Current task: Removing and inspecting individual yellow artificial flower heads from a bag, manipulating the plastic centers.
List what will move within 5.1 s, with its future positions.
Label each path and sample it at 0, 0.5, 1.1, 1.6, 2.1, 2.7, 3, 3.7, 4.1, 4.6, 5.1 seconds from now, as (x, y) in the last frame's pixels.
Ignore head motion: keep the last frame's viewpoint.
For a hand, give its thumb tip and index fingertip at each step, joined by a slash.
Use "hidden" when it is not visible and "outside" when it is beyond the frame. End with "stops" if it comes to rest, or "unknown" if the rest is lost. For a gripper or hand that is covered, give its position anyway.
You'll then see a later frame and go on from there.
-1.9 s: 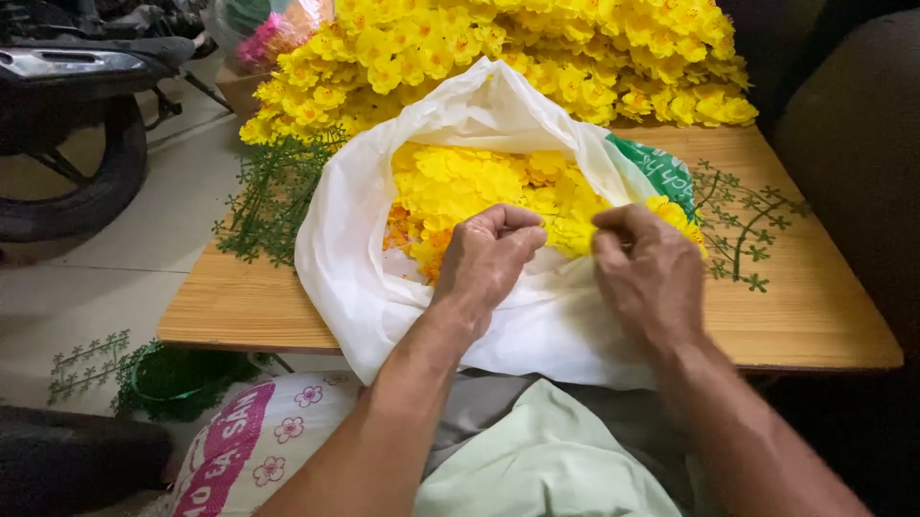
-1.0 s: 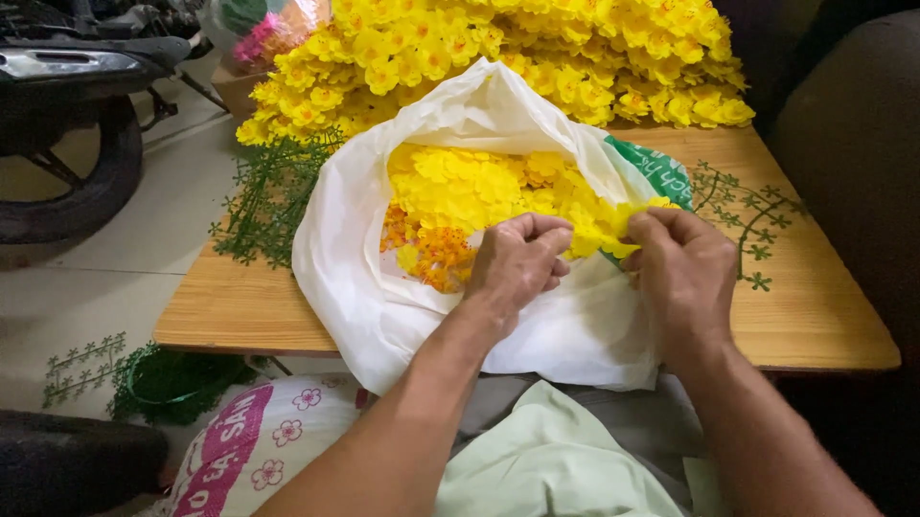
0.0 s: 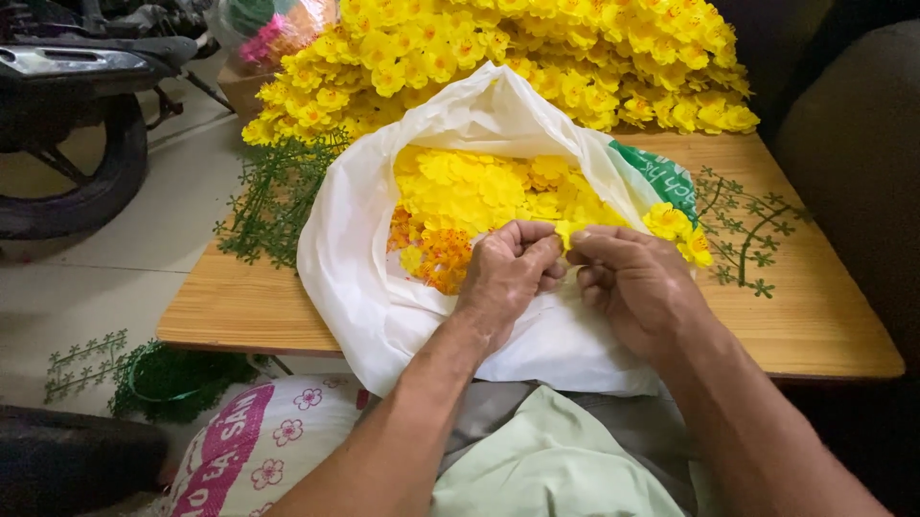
yellow artificial flower head: (566, 234) (557, 236) (552, 243) (556, 244) (496, 225) (501, 235) (506, 229) (519, 219) (514, 226) (514, 230) (514, 241)
left hand: (560, 240)/(561, 236) (549, 243)/(551, 237) (554, 226)/(550, 244) (555, 252)/(564, 236) (478, 225)/(487, 218) (481, 231)/(494, 221) (481, 215)/(494, 226) (507, 231)/(514, 226) (506, 231)/(511, 222) (505, 235)/(510, 222) (515, 218)/(513, 235)
right hand: (573, 241)/(582, 237) (559, 245)/(566, 241) (556, 248)/(560, 245) (572, 257)/(580, 250) (489, 195)/(523, 168) (506, 175)/(511, 177) (506, 189)/(526, 173) (532, 216)/(541, 218) (520, 234)/(527, 229) stops

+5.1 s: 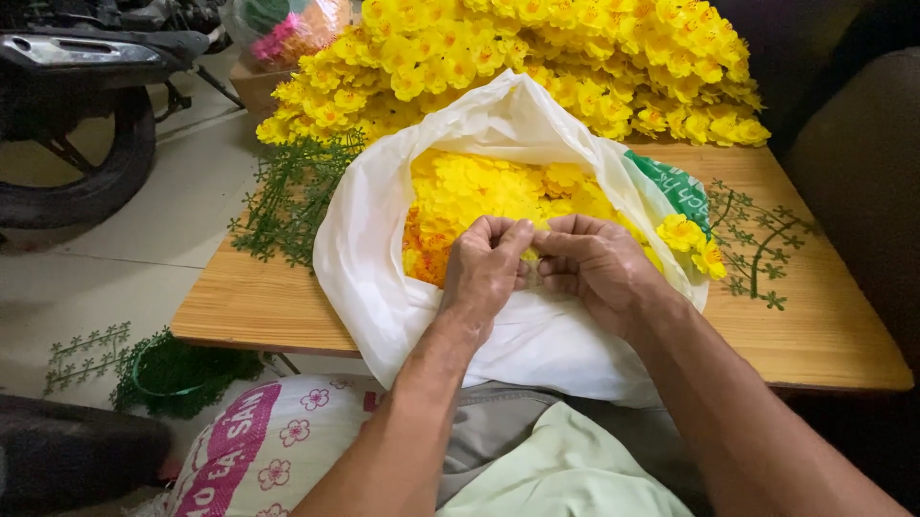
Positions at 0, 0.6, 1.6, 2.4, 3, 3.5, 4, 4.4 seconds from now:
yellow artificial flower head: (532, 244) (518, 236) (506, 231) (520, 233) (526, 231) (521, 237) (514, 238) (526, 246)
left hand: (534, 222)/(531, 238) (505, 225)/(508, 216) (495, 213)/(497, 216) (507, 218)/(500, 219) (506, 221)/(514, 220) (508, 224)/(507, 222) (479, 196)/(506, 224) (528, 212)/(515, 236)
right hand: (533, 242)/(540, 236) (531, 238)/(541, 228) (535, 205)/(533, 200) (535, 219)/(539, 226) (543, 222)/(550, 220) (529, 233)/(534, 234) stops

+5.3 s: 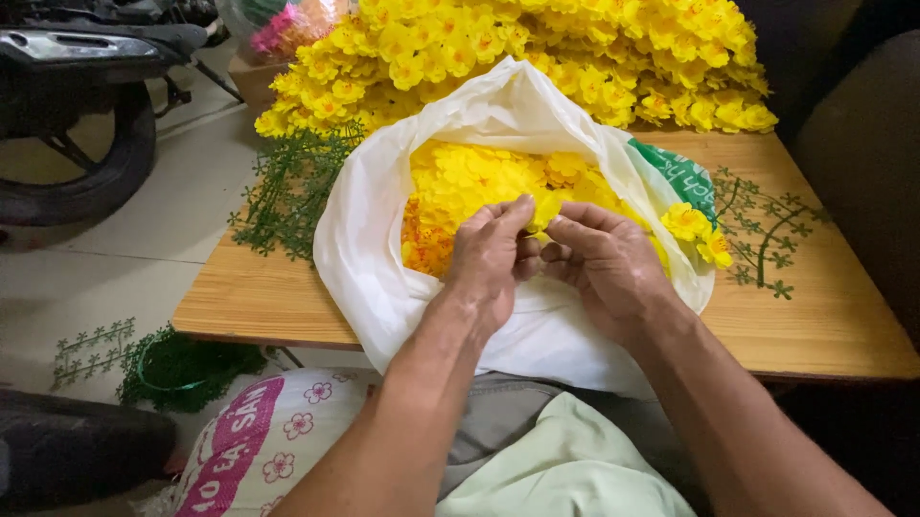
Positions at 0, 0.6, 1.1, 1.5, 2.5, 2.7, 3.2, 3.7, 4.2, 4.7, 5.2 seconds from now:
yellow artificial flower head: (542, 220) (767, 213) (777, 218) (781, 224) (739, 246) (740, 238) (740, 250) (741, 248) (743, 242) (733, 248) (733, 253)
green plastic sprig with yellow flowers: (742, 233) (742, 233) (733, 224) (742, 221) (739, 217) (740, 216) (737, 218) (740, 215) (751, 213) (742, 217) (751, 217)
left hand: (531, 199)/(529, 211) (717, 246)/(701, 275) (736, 277)/(727, 294) (761, 279)/(713, 267) (731, 246)/(731, 251) (724, 249)/(718, 246) (717, 235)/(720, 254) (723, 236)/(721, 251) (729, 249)/(730, 243) (720, 246)/(724, 246) (723, 254)/(725, 247)
right hand: (551, 224)/(551, 213) (754, 252)/(759, 237) (790, 234)/(782, 229) (802, 237)/(794, 238) (750, 249)/(742, 244) (732, 249)/(735, 250) (738, 255)/(749, 253) (739, 256)/(750, 254) (738, 257)/(748, 257) (736, 260)/(742, 261) (739, 263)/(742, 264)

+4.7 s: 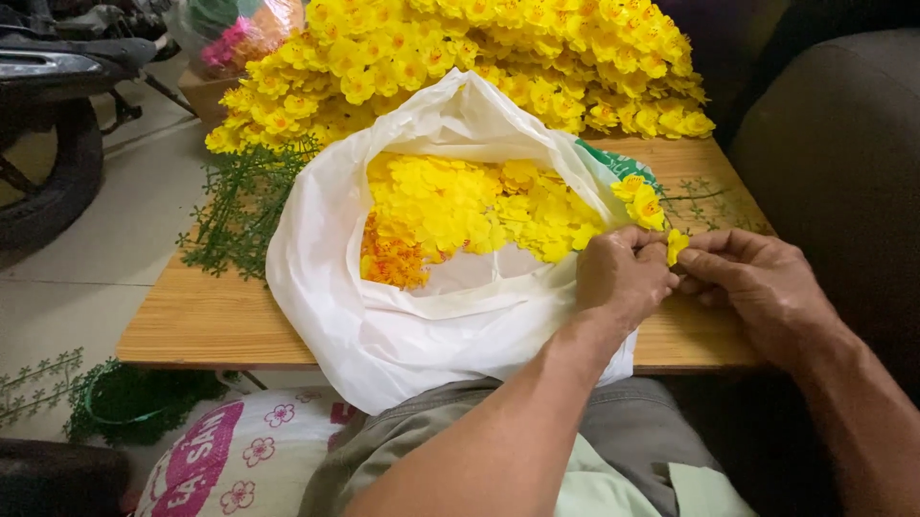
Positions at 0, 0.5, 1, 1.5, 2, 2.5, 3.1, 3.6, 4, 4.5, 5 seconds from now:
yellow artificial flower head: (676, 246) (676, 250) (680, 238) (682, 235) (699, 227) (685, 238) (686, 240) (697, 236) (685, 233) (679, 251) (678, 250)
left hand: (661, 244)/(666, 243) (664, 252)/(667, 244) (682, 246)/(679, 250) (680, 254)/(665, 236) (653, 244)/(670, 250) (640, 215)/(657, 239) (684, 246)/(674, 242) (685, 261)/(685, 255) (676, 250)/(662, 236) (660, 243)/(646, 229) (663, 241)/(652, 232)
right hand: (679, 257)/(684, 258) (682, 259)/(685, 260) (685, 253)/(687, 231) (689, 248)/(688, 248) (708, 235)/(709, 233) (695, 250)/(701, 245) (695, 256)/(682, 223) (687, 247)/(685, 252) (692, 240)/(689, 229) (690, 251)/(696, 252) (686, 249)/(689, 252)

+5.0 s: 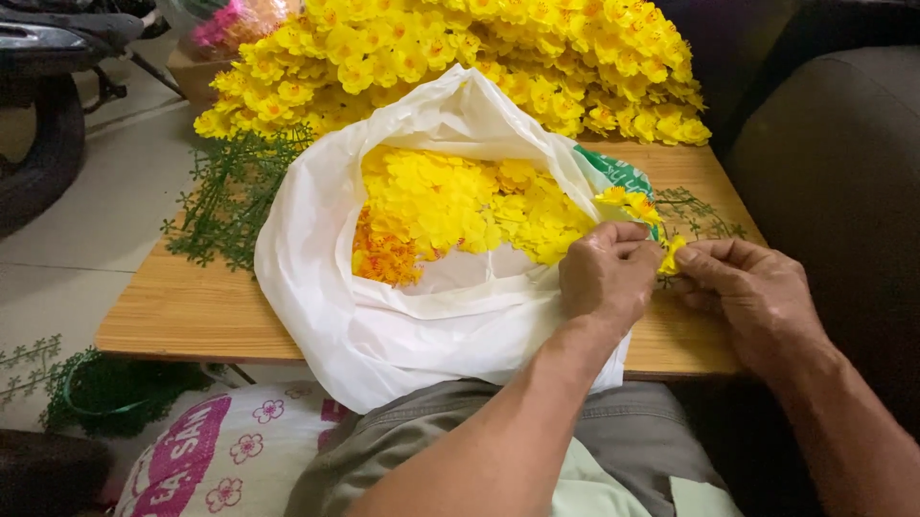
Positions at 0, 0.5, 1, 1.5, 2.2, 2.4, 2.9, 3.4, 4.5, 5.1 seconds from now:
green plastic sprig with yellow flowers: (664, 220) (658, 216) (659, 218) (685, 209) (678, 215) (680, 212) (682, 212) (684, 214) (700, 219) (692, 221)
left hand: (657, 247)/(647, 237) (649, 246)/(651, 238) (641, 249)/(645, 252) (665, 251)/(664, 250) (653, 253)/(667, 254) (656, 254)/(669, 254) (658, 251)/(669, 253) (656, 253)/(670, 252) (645, 228)/(647, 234) (477, 248)/(469, 231)
right hand: (679, 255)/(682, 258) (677, 252)/(685, 255) (662, 250)/(675, 257) (684, 249)/(681, 258) (678, 250)/(682, 259) (679, 248)/(682, 258) (675, 260)/(678, 264) (672, 263)/(675, 268) (687, 248)/(682, 266) (704, 236)/(699, 258)

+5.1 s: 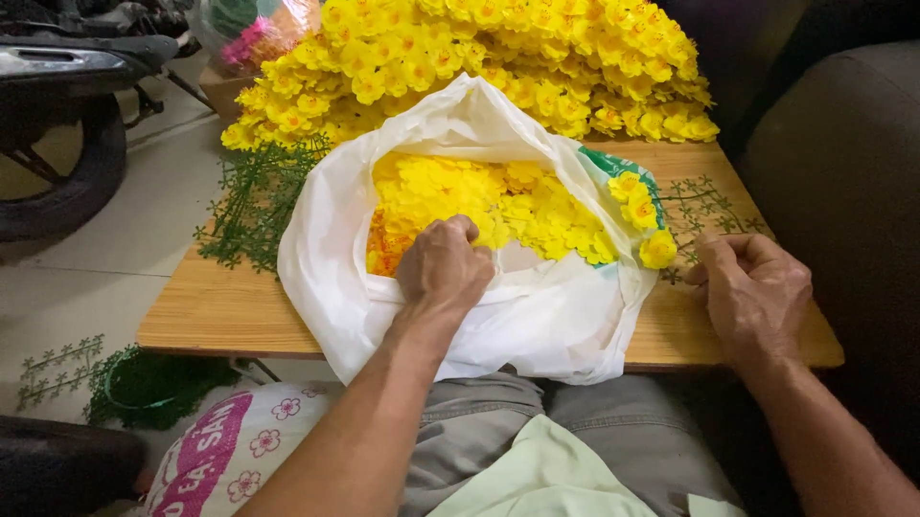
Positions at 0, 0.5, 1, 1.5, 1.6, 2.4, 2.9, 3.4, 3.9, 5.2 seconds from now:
yellow artificial flower petal piece: hidden hidden hidden (581, 232) (562, 241) (552, 250) (551, 248) (552, 255) (548, 258) (488, 253)
left hand: (484, 251)/(476, 235) (507, 225)/(502, 243) (534, 243)/(539, 246) (557, 242)/(561, 237) (552, 244)/(555, 235) (549, 256)/(548, 238) (543, 254)/(547, 239) (548, 232)/(551, 246) (543, 238)/(552, 251) (470, 258)/(483, 242)
right hand: (705, 235)/(701, 257) (631, 256)/(628, 251) (618, 244)/(620, 245) (590, 234)/(603, 214) (569, 243)/(579, 230) (555, 245)/(562, 242) (553, 244)/(560, 241) (552, 246)/(555, 243) (552, 257)/(557, 240) (507, 239)/(504, 224)

